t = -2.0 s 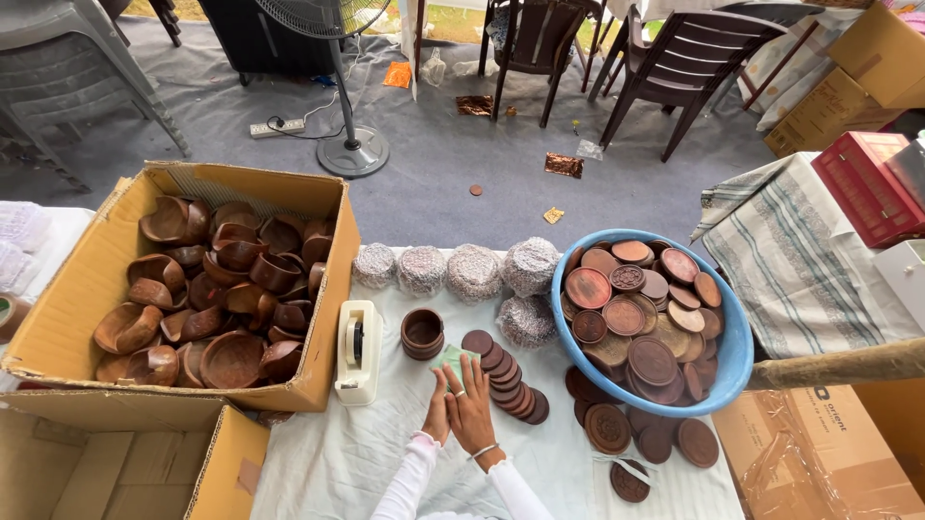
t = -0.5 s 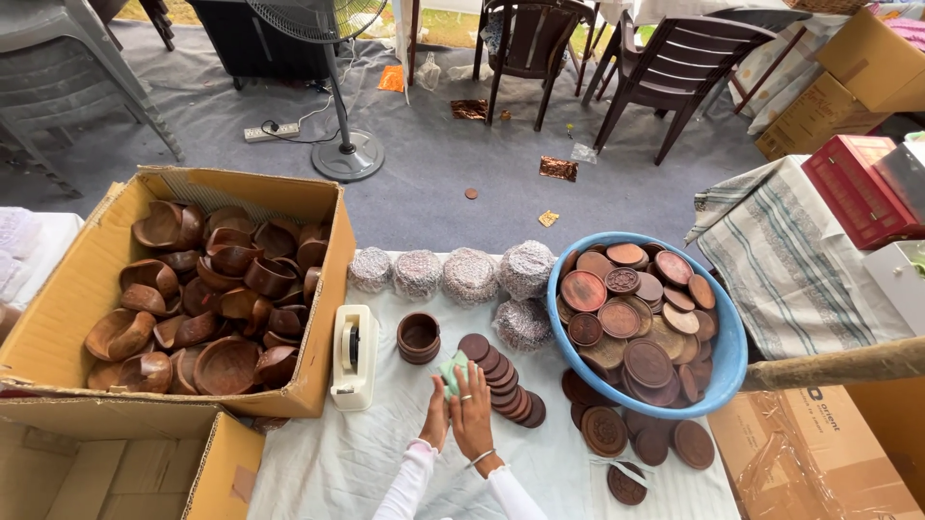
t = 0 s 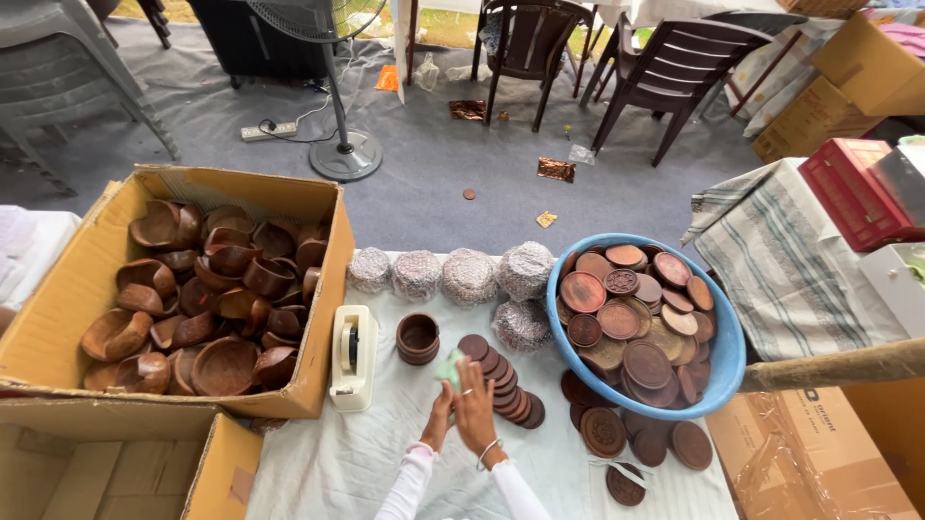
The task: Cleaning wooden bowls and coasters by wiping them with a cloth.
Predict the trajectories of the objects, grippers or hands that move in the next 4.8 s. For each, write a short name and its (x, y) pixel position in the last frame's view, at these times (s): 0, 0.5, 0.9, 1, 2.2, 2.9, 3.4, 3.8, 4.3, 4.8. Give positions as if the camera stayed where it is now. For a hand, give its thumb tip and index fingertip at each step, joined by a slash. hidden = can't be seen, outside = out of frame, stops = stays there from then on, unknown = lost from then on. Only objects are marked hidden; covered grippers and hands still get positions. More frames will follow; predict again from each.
light green cloth: (449, 370) (450, 367) (433, 373) (446, 375) (463, 387) (471, 370) (471, 376) (462, 383) (468, 377) (470, 390)
dark round wooden coaster: hidden hidden hidden hidden (449, 371) (456, 382) (457, 388) (454, 398) (457, 385) (456, 379)
left hand: (443, 382)/(456, 375) (437, 381)/(455, 375) (430, 379)/(448, 371) (435, 380)/(454, 373) (437, 372)/(443, 363) (457, 380)/(459, 374) (462, 389)/(462, 382) (461, 401)/(458, 386) (459, 386)/(457, 383) (457, 386)/(451, 381)
right hand: (451, 393)/(453, 362) (458, 385)/(465, 355) (447, 389)/(444, 361) (450, 389)/(444, 362) (459, 393)/(466, 383) (475, 379)/(474, 376) (474, 379)/(470, 375) (470, 384)/(473, 372) (471, 386)/(461, 393) (470, 387)/(463, 385)

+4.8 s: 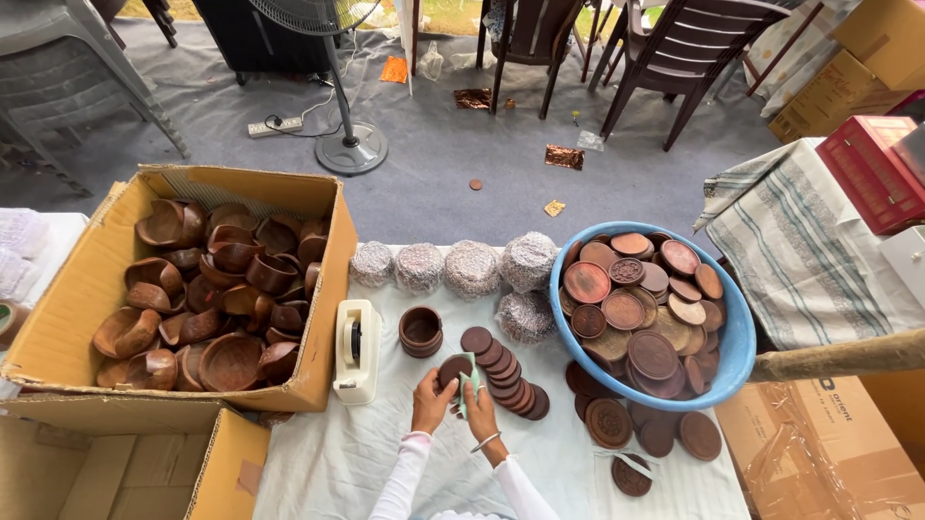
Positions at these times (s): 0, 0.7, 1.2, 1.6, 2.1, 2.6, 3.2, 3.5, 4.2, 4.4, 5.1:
light green cloth: (470, 383) (439, 400) (461, 409) (458, 408) (460, 410) (461, 410) (461, 415) (481, 395) (463, 398) (449, 392) (463, 399)
dark round wooden coaster: (455, 373) (433, 352) (413, 326) (411, 328) (414, 332) stops
dark round wooden coaster: (476, 339) (476, 339) (476, 339) (476, 339) (476, 339) (476, 339) (474, 350) (458, 394) (460, 419) (457, 416) (448, 406)
left hand: (456, 379)/(451, 375) (428, 359)/(422, 345) (413, 336)/(417, 326) (409, 330)/(409, 338) (412, 330)/(414, 336) (467, 341)/(472, 326) (470, 365)/(467, 346) (457, 391)/(463, 390) (455, 403)/(468, 404) (449, 396)/(465, 398) (448, 397)/(454, 387)
right hand: (470, 380)/(463, 378) (446, 399)/(444, 403) (468, 405)/(459, 417) (466, 405)/(457, 416) (467, 408)/(459, 416) (468, 408)/(460, 417) (467, 414)/(462, 420) (484, 396)/(490, 373) (479, 411)/(461, 395) (452, 419)/(445, 397) (467, 399)/(463, 385)

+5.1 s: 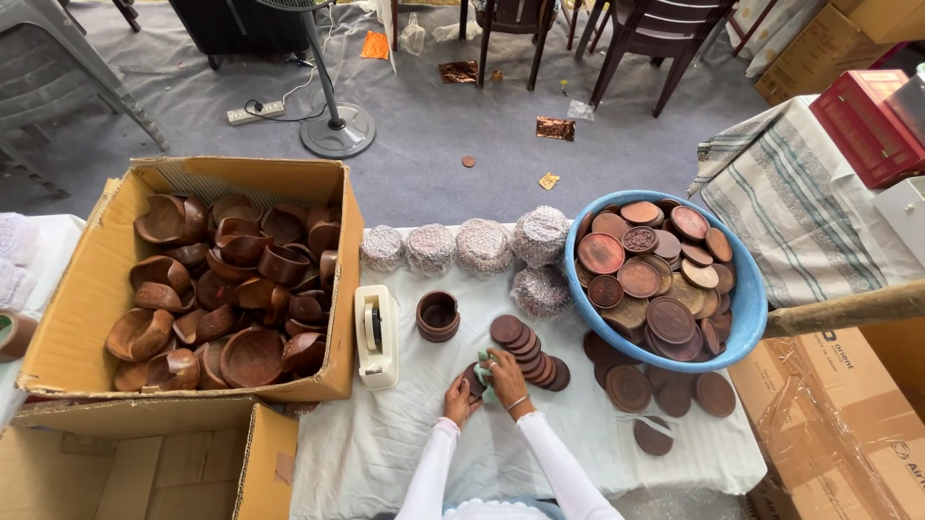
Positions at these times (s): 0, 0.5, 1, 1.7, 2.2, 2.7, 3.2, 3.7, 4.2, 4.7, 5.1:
left hand: (467, 373)/(471, 363) (466, 374)/(472, 364) (463, 368)/(467, 358) (473, 377)/(467, 363) (481, 383)/(474, 367) (478, 385)/(469, 366) stops
right hand: (487, 374)/(482, 360) (490, 369)/(483, 357) (500, 386)/(489, 374) (487, 393)/(469, 375) (476, 371)/(461, 356) (492, 376)/(481, 358) (491, 373)/(478, 358) (492, 374)/(480, 358) (477, 391)/(462, 378) (489, 370)/(475, 360) (480, 373)/(466, 361)

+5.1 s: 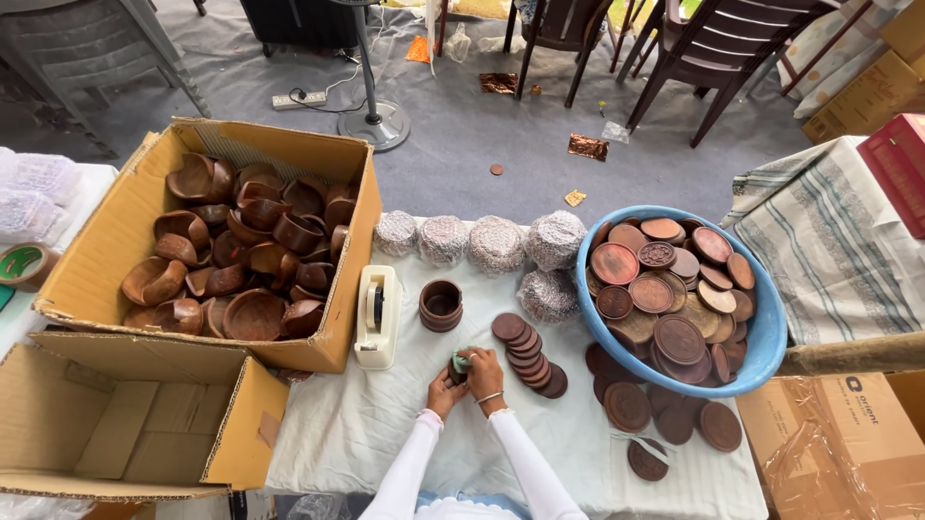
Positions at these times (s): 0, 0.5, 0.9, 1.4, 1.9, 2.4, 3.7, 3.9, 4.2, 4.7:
light green cloth: (461, 361) (448, 371) (455, 367) (481, 345) (459, 357) (447, 374) (457, 367) (460, 363) (468, 355) (455, 358)
right hand: (472, 366)/(460, 351) (458, 377)/(444, 365) (467, 364)/(453, 355) (480, 347)/(481, 331) (466, 362)/(459, 344) (458, 386)/(439, 365) (465, 376)/(454, 351) (471, 369)/(455, 345) (469, 359)/(467, 340) (463, 362)/(459, 338)

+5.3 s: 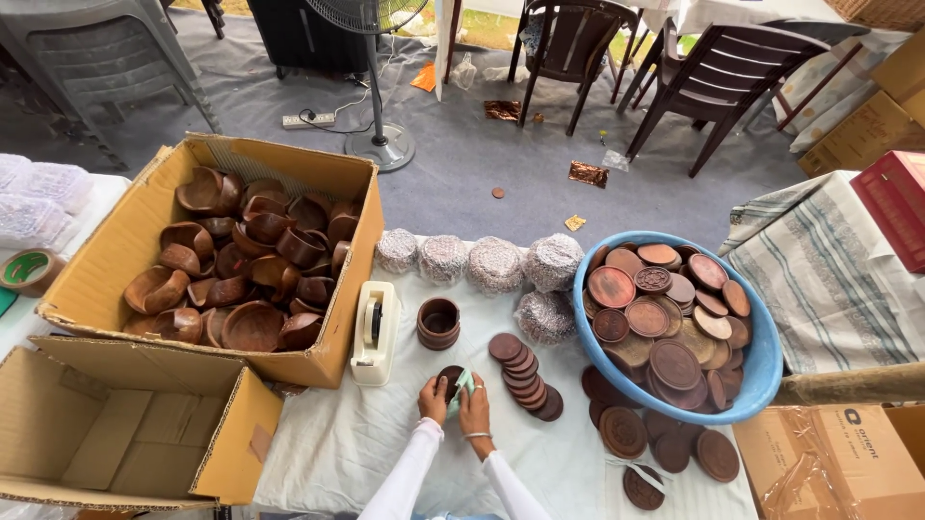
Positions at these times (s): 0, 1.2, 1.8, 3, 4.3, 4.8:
light green cloth: (464, 383) (468, 378) (482, 377) (474, 395) (465, 398) (463, 398)
dark round wooden coaster: (451, 381) (467, 342) (469, 361) (460, 379) (451, 389) (449, 391)
left hand: (445, 373)/(447, 372) (459, 337)/(459, 333) (468, 363)/(468, 358) (465, 384)/(467, 379) (457, 379)/(460, 373) (458, 385)/(453, 369)
right hand: (464, 386)/(473, 368) (466, 375)/(489, 353) (486, 361)/(492, 340) (476, 375)/(471, 358) (465, 374)/(457, 364) (465, 375)/(460, 362)

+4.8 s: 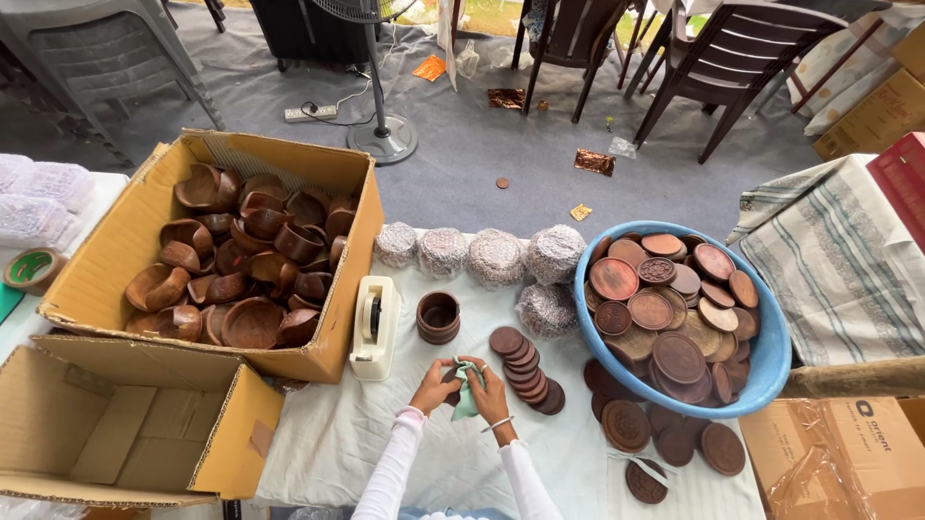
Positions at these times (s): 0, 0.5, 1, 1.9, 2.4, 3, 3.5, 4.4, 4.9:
light green cloth: (465, 391) (464, 385) (464, 384) (467, 342) (453, 360) (458, 374) (483, 368) (479, 363) (464, 362)
dark round wooden coaster: (452, 384) (451, 373) (442, 350) (453, 350) (461, 350) (468, 356) (471, 367) (468, 372) (462, 382)
left hand: (461, 379)/(456, 363) (457, 367)/(460, 365) (429, 343)/(434, 335) (453, 346)/(480, 338) (433, 340)/(457, 325) (439, 341)/(470, 333) (454, 348)/(480, 342) (459, 354)/(474, 347) (466, 364)/(471, 360)
right hand: (467, 368)/(462, 356) (467, 369)/(465, 350) (461, 372)/(481, 349) (458, 367)/(457, 340) (460, 380)/(456, 361) (462, 378)/(458, 364) (488, 356)/(488, 341) (483, 360)/(481, 344) (471, 370)/(465, 352)

